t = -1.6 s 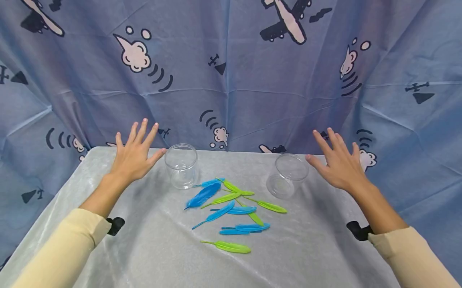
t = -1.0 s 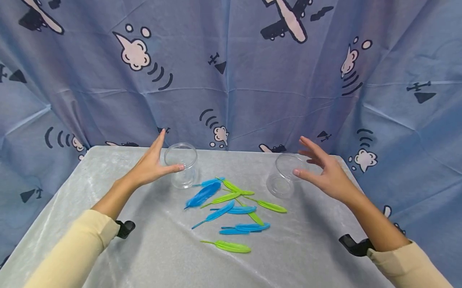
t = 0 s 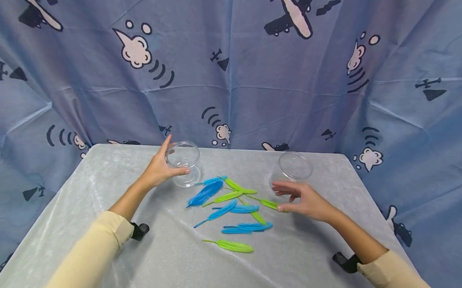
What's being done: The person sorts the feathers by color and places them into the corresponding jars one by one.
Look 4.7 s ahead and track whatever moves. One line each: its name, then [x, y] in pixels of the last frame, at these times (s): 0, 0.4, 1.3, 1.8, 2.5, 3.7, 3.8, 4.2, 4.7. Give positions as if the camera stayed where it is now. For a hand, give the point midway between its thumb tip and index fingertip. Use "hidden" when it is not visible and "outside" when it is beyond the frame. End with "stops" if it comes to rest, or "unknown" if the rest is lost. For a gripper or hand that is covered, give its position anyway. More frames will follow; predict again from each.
green feather: [269, 204] [269, 204] [269, 204] [269, 205] [268, 204] [262, 191] [261, 187] [255, 176] [244, 160]
right hand: [282, 195] [279, 202] [279, 206] [279, 206] [279, 205] [277, 191] [276, 188] [273, 177] [262, 158]

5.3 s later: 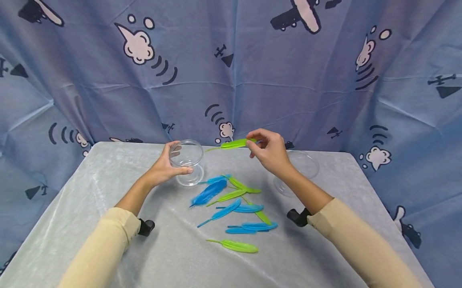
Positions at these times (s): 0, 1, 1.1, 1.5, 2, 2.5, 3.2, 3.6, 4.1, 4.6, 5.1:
green feather: [233, 145] [206, 145] [205, 146] [200, 150] [193, 157] stops
right hand: [254, 141] [226, 137] [225, 138] [217, 141] [205, 146] [208, 149] [244, 167] [249, 177] [252, 184] stops

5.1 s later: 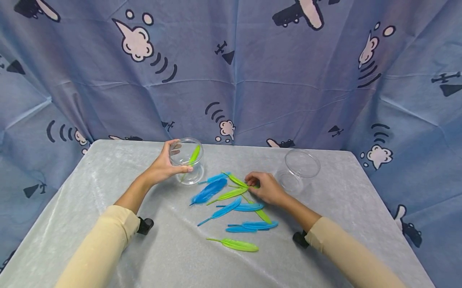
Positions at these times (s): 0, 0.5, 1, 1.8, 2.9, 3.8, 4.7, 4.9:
green feather: [237, 181] [237, 180] [242, 179] [241, 176] [235, 149] [208, 146] [195, 155] [193, 161]
right hand: [254, 185] [254, 184] [258, 181] [259, 175] [256, 148] [228, 141] [208, 147] [204, 151]

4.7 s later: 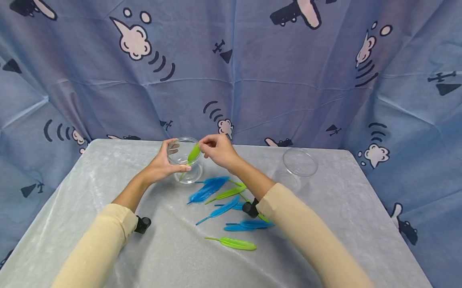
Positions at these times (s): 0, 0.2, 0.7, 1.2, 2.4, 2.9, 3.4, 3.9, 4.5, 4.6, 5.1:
green feather: [240, 185] [240, 185] [240, 185] [240, 185] [240, 185] [248, 185] [247, 184] [247, 182] [246, 182] [246, 181] [244, 168]
right hand: [206, 146] [202, 150] [216, 152] [246, 168] [258, 187] [260, 186] [259, 187] [259, 185] [258, 181] [258, 180] [257, 167]

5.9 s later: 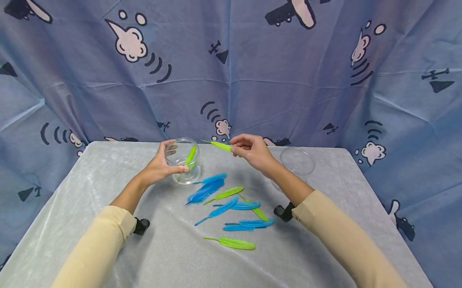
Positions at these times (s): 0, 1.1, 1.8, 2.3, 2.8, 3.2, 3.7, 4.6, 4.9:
green feather: [221, 146] [196, 154] stops
green feather: [227, 193] [227, 193] [227, 193] [227, 193] [227, 193] [227, 193] [227, 193] [228, 186] [227, 176]
right hand: [238, 147] [210, 143] [203, 147] [231, 163] [246, 181] [248, 184] [247, 186] [249, 176] [248, 168]

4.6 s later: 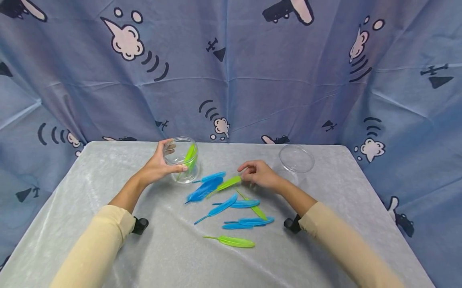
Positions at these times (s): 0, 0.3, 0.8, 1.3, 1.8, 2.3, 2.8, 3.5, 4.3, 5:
green feather: [227, 184] [225, 175] [224, 163] [207, 139] [199, 143] [190, 152] [188, 157] stops
right hand: [248, 174] [247, 166] [244, 154] [230, 131] [219, 133] [209, 139] [203, 145] [217, 152] [253, 179] [267, 196]

